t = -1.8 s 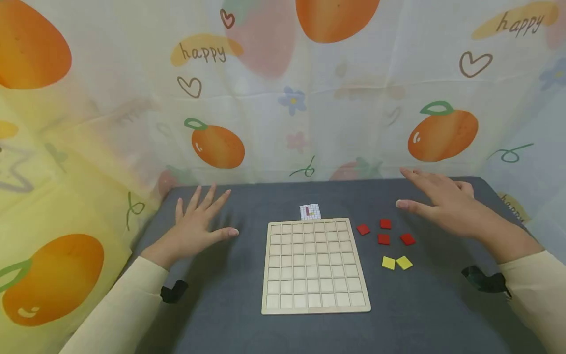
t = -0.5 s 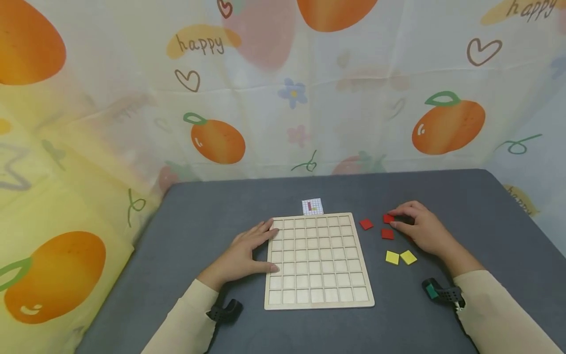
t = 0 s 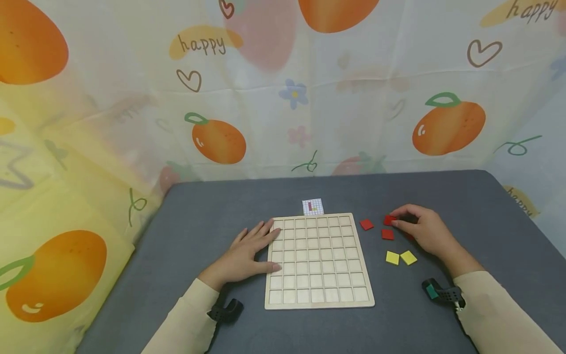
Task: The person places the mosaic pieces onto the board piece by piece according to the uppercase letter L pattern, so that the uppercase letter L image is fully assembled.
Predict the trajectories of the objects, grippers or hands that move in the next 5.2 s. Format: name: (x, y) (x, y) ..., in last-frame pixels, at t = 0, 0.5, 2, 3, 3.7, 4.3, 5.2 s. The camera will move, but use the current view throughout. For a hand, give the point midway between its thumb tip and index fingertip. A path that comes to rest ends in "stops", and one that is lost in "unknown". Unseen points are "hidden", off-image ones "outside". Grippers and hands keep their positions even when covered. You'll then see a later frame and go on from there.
red square tile: (389, 219) (384, 215) (303, 227) (299, 232) stops
right hand: (384, 220) (377, 215) (298, 225) (294, 232) (308, 210) (344, 196) (361, 211)

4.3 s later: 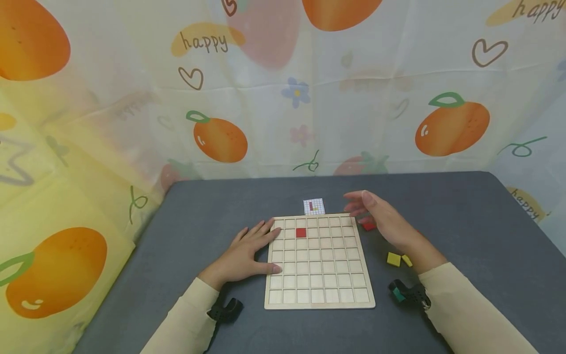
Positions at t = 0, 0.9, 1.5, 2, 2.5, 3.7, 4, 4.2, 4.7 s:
red square tile: (369, 226) (369, 226) (369, 224) (373, 222) (372, 221) (333, 233) (322, 237) (314, 239) (304, 240)
right hand: (346, 196) (362, 211) (361, 224) (363, 223) (361, 223) (327, 230) (316, 235) (310, 236) (299, 236)

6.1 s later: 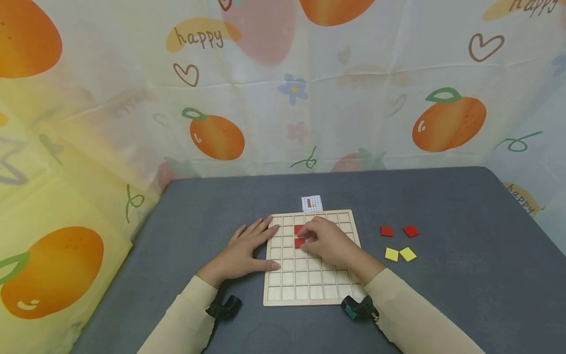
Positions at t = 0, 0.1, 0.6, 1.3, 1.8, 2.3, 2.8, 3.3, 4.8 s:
red square tile: (410, 230) (410, 230) (410, 230) (410, 230) (410, 230) (410, 230) (410, 230) (410, 230) (403, 221)
right hand: (294, 242) (294, 241) (291, 238) (304, 206) (337, 194) (381, 192) (406, 200) (404, 224) (393, 221)

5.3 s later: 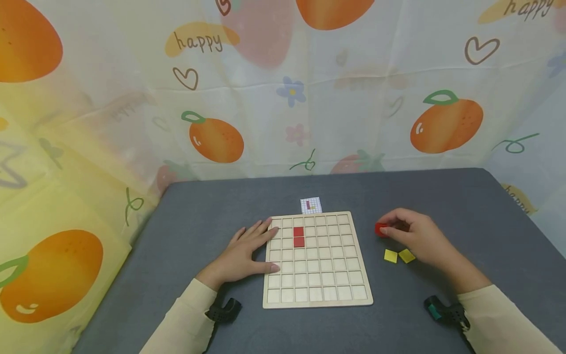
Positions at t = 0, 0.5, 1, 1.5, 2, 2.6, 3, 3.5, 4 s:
red square tile: (381, 228) (358, 234) (336, 243) (309, 247) (300, 252) stops
right hand: (373, 228) (352, 235) (329, 242) (303, 246) (295, 249) (296, 251) (296, 253) (293, 244) (306, 221)

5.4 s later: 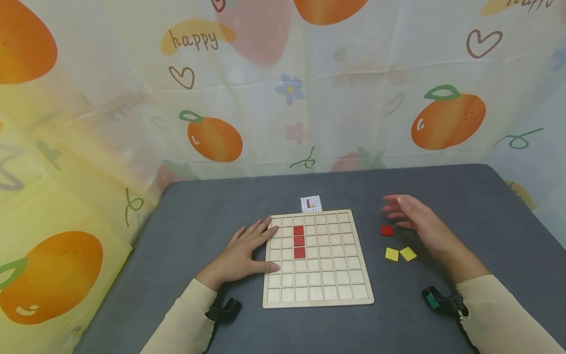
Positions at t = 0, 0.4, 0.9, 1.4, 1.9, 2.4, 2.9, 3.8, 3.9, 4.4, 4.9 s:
red square tile: (387, 230) (387, 230) (387, 229) (384, 227) (375, 229) (356, 238) (336, 250) (302, 263) stops
right hand: (383, 200) (377, 219) (377, 230) (377, 226) (369, 225) (351, 235) (329, 248) (297, 258) (295, 259) stops

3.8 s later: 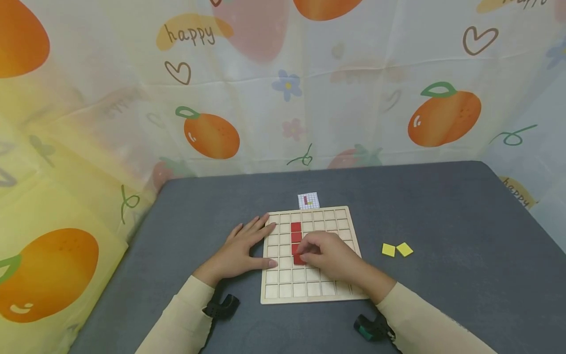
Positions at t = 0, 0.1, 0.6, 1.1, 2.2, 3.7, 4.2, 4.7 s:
right hand: (294, 255) (293, 255) (293, 258) (291, 259) (328, 217) (381, 246) (380, 244) (376, 237)

